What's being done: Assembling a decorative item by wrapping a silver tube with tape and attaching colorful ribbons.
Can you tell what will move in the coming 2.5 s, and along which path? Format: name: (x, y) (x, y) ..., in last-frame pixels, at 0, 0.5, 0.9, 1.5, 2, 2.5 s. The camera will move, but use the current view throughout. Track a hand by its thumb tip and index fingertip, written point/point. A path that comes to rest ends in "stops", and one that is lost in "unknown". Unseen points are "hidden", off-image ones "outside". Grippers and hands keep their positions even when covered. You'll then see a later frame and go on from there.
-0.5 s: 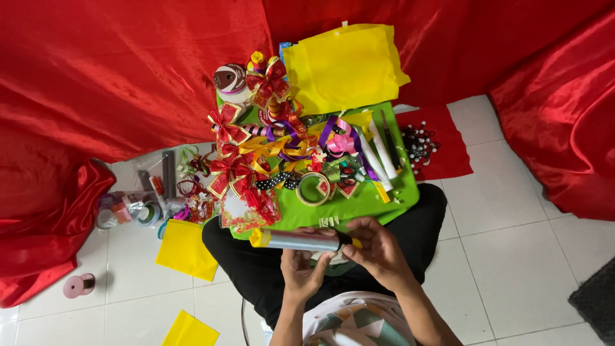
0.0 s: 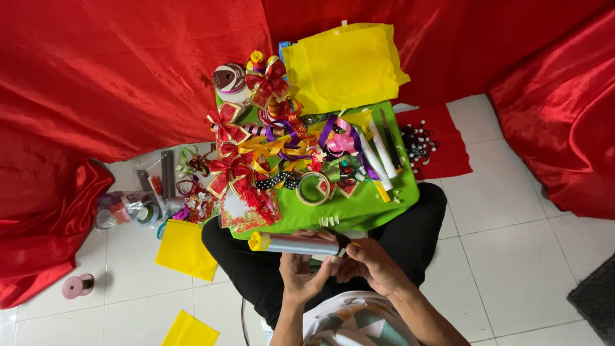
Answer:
silver tube with yellow ends: (305, 245) (307, 247) (307, 241) (303, 250) (301, 268) (309, 284)
black polka-dot ribbon strip: (343, 246) (348, 245) (352, 243) (360, 248) (363, 286) (376, 280)
left hand: (333, 258)/(314, 236) (337, 260)/(318, 238) (325, 253)/(333, 237) (335, 249)/(326, 262) (335, 267)/(332, 251) (346, 279)/(345, 268)
right hand: (348, 248)/(333, 266) (349, 251)/(349, 251) (347, 257)/(353, 252) (343, 259)/(345, 244) (373, 291)/(356, 275) (376, 277)/(364, 270)

